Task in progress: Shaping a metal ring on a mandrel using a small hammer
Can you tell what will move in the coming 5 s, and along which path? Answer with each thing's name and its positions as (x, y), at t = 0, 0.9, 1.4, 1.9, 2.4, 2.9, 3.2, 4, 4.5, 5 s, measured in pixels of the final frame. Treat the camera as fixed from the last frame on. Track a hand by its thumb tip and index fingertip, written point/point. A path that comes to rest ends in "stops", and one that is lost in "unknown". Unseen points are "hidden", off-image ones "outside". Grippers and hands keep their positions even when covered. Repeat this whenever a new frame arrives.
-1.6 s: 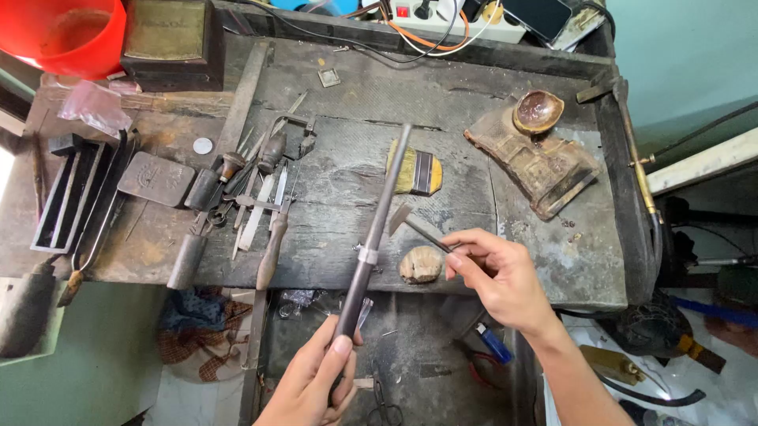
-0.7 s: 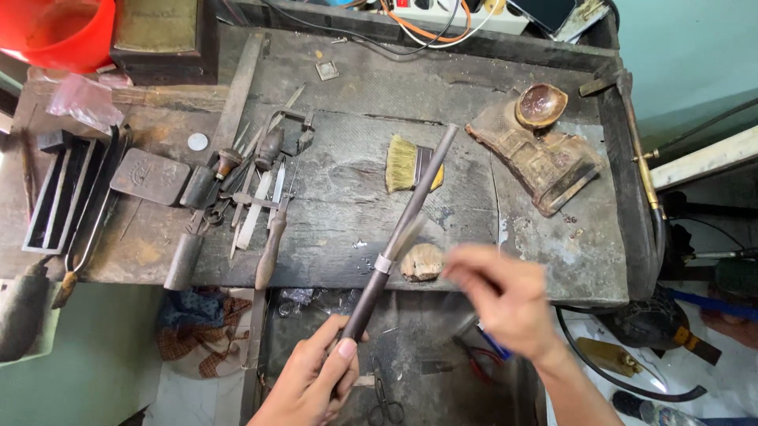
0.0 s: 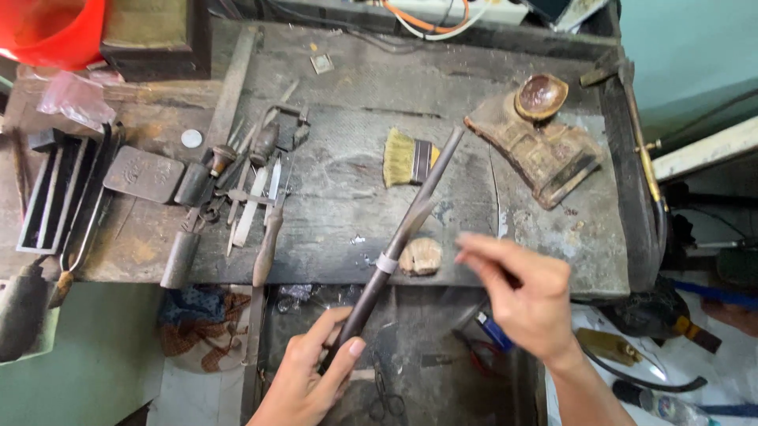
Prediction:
long tapered steel ring mandrel: (387, 263) (385, 262) (374, 260) (373, 274) (375, 277) (369, 283) (368, 284) (368, 279) (355, 287) (349, 288)
small jeweler's hammer: (462, 245) (442, 266) (458, 237) (443, 249) (444, 262) (453, 248) (434, 279) (436, 265) (420, 242) (427, 234)
silver metal ring: (386, 264) (385, 262) (373, 262) (375, 267) (376, 273) (372, 274) (369, 274) (373, 264) (361, 232) (356, 231)
left hand: (361, 341)/(364, 332) (355, 334)/(347, 310) (346, 331)/(367, 340) (346, 329)/(374, 341) (352, 320)/(375, 360) (349, 320)/(368, 349) (350, 315)/(375, 361) (352, 301)/(362, 336) (352, 262)/(365, 285) (347, 257)/(361, 282)
right hand: (469, 262)/(462, 242) (450, 278)/(442, 263) (465, 258)/(463, 233) (453, 260)/(439, 245) (454, 273)/(447, 258) (462, 261)/(453, 245) (440, 282)/(429, 276) (443, 274)/(435, 262) (435, 260)/(427, 248) (439, 252)/(435, 239)

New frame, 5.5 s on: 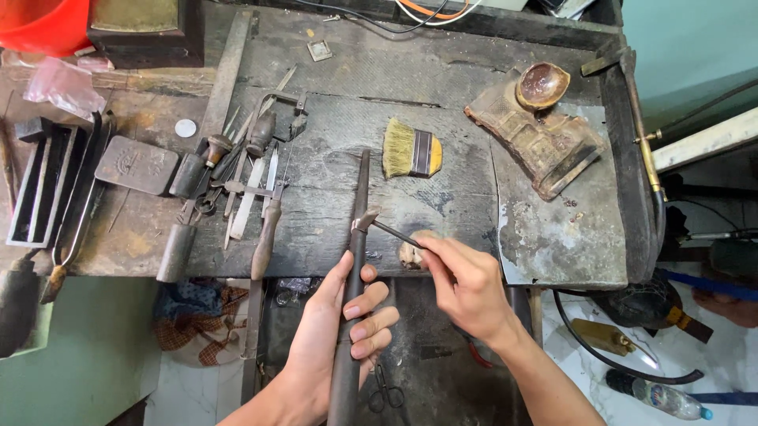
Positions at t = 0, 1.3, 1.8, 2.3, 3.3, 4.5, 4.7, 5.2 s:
small jeweler's hammer: (409, 240) (415, 231) (406, 239) (434, 212) (463, 221) (434, 224) (411, 224) (413, 225)
silver metal ring: (358, 226) (353, 223) (355, 208) (361, 153) (354, 289) (351, 244) (349, 231) (356, 225)
left hand: (352, 252)/(368, 276) (338, 259)/(367, 272) (337, 260)/(368, 273) (343, 270)/(363, 291) (344, 331)/(351, 336) (344, 280)/(367, 298) (348, 261)/(366, 277) (369, 262)/(373, 267)
right hand: (426, 254)/(415, 241) (428, 247)/(421, 233) (419, 253)/(412, 238) (446, 230)/(442, 217) (471, 234)/(462, 216) (447, 244)/(439, 233) (427, 239)/(419, 228) (433, 237)/(424, 225)

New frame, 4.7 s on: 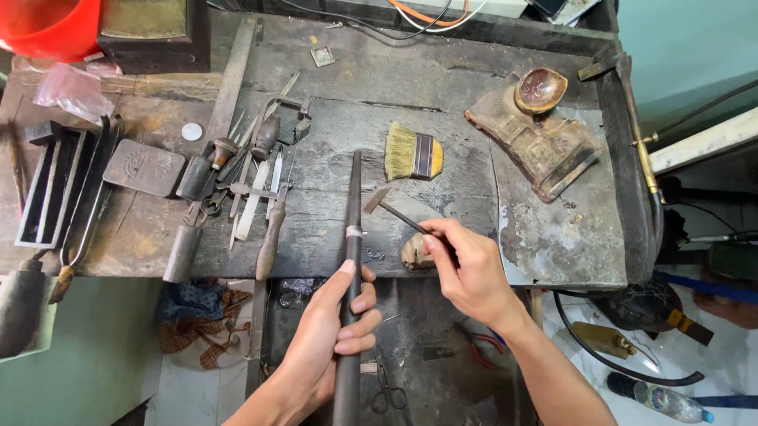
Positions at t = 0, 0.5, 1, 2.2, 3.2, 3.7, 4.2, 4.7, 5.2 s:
long tapered steel ring mandrel: (352, 282) (362, 280) (365, 282) (360, 282) (339, 257) (339, 250) (357, 244) (347, 255) (353, 267)
small jeweler's hammer: (415, 225) (416, 226) (416, 226) (416, 226) (457, 184) (457, 204) (415, 261) (435, 242) (433, 248)
silver metal ring: (354, 232) (361, 225) (364, 227) (358, 227) (357, 119) (336, 260) (349, 260) (344, 267) (353, 271)
left hand: (353, 262)/(371, 277) (374, 262)/(378, 267) (370, 265)/(380, 266) (359, 265)/(377, 270) (337, 283)/(353, 292) (330, 295)/(345, 295) (346, 301)/(356, 292) (336, 302)/(363, 314) (338, 295)/(361, 321)
right hand: (430, 240)/(423, 228) (436, 238)/(427, 226) (434, 239)/(422, 225) (434, 241)/(428, 230) (467, 198)/(463, 191) (470, 216)/(465, 206) (433, 275)/(425, 262) (449, 251)/(440, 239) (446, 258)/(435, 246)

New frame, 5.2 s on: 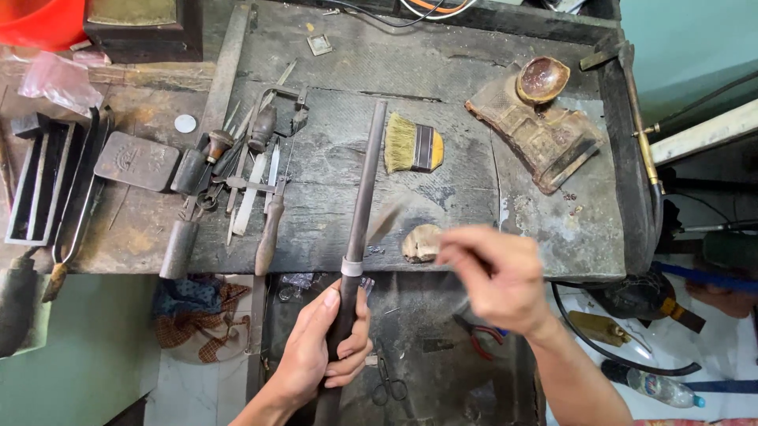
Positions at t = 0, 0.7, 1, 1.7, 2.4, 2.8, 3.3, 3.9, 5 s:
long tapered steel ring mandrel: (352, 263) (353, 269) (354, 271) (342, 282) (342, 282) (338, 283) (337, 280) (342, 276) (326, 276)
small jeweler's hammer: (434, 243) (420, 261) (444, 238) (403, 233) (400, 240) (409, 229) (390, 241) (424, 230) (454, 210)
silver metal ring: (352, 267) (353, 268) (354, 266) (344, 226) (345, 224) (341, 225) (342, 188) (349, 133) (317, 169)
left hand: (337, 292)/(361, 317) (344, 284)/(357, 328) (344, 282)/(355, 326) (334, 243)/(357, 258) (332, 247)/(351, 259) (331, 245)/(350, 257) (331, 242)/(352, 256) (344, 256)/(359, 269) (333, 296)/(333, 304)
right hand: (447, 253)/(436, 241) (429, 270)/(424, 258) (450, 246)/(444, 239) (418, 252)/(411, 237) (409, 257)/(402, 243) (417, 250)/(413, 235) (403, 256)/(397, 242) (437, 249)/(431, 234) (465, 222)/(461, 211)

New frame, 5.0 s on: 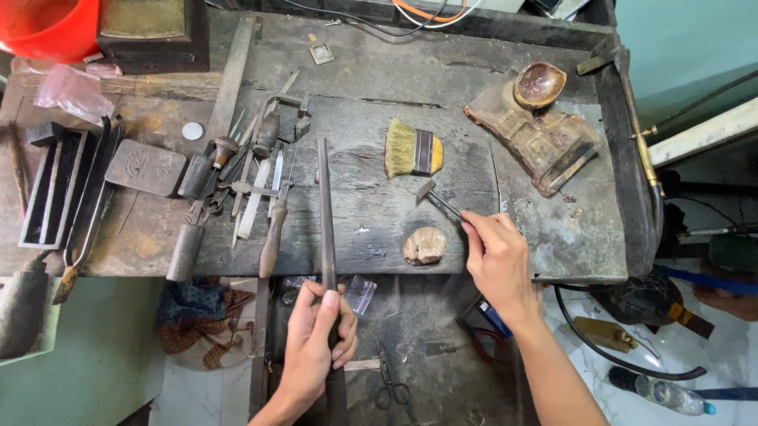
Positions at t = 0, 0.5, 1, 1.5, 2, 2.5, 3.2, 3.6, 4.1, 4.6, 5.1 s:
long tapered steel ring mandrel: (329, 277) (371, 273) (391, 276) (369, 271) (392, 245) (386, 244) (369, 254) stops
small jeweler's hammer: (456, 213) (460, 215) (460, 215) (460, 215) (460, 215) (460, 215) (461, 211) (423, 214) (417, 219) (414, 223) (421, 216)
silver metal ring: (317, 176) (317, 176) (317, 176) (316, 177) (385, 218) (386, 222) (371, 215) (367, 209) stops
left hand: (336, 297)/(337, 305) (384, 286)/(372, 293) (334, 275)/(332, 300) (310, 283)/(311, 304) (307, 287)/(311, 305) (393, 283)/(405, 286) (367, 257)/(390, 263) (357, 245)/(377, 250) (367, 246)/(363, 261) (366, 247)/(375, 256) (359, 245)/(380, 250)
right hand: (467, 225)/(463, 214) (388, 374)/(391, 326) (420, 343)/(412, 342) (393, 326)/(401, 348) (404, 328)/(396, 318) (378, 341)/(389, 304) (482, 229)/(482, 221) (446, 239)/(442, 226) (437, 245)/(431, 228) (437, 245)/(433, 232) (444, 244)/(441, 232)

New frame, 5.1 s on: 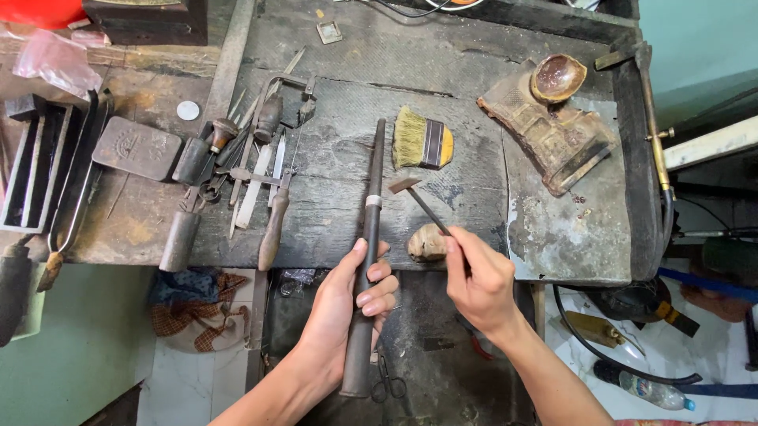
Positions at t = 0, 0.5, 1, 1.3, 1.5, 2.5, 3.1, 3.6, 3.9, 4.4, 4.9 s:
small jeweler's hammer: (431, 214) (419, 225) (416, 223) (428, 215) (414, 225) (432, 175) (426, 184) (416, 196) (433, 181) (428, 203) (413, 212)
silver metal ring: (373, 200) (370, 199) (368, 196) (367, 195) (366, 195) (364, 187) (363, 201) stops
left hand: (363, 242)/(386, 247) (358, 239)/(383, 245) (359, 241)/(380, 244) (356, 242)/(378, 245) (354, 242)/(377, 245) (347, 243)/(371, 250) (348, 247)/(367, 259) (343, 246)/(368, 257) stops
right hand: (452, 244)/(449, 231) (437, 247)/(434, 234) (435, 245)/(431, 234) (438, 245)/(435, 230) (432, 249)/(430, 236) (430, 185)/(418, 182) (436, 193)/(424, 188) (430, 202)/(418, 198) (450, 198)/(443, 190) (442, 219)/(435, 208) (435, 225)/(426, 216)

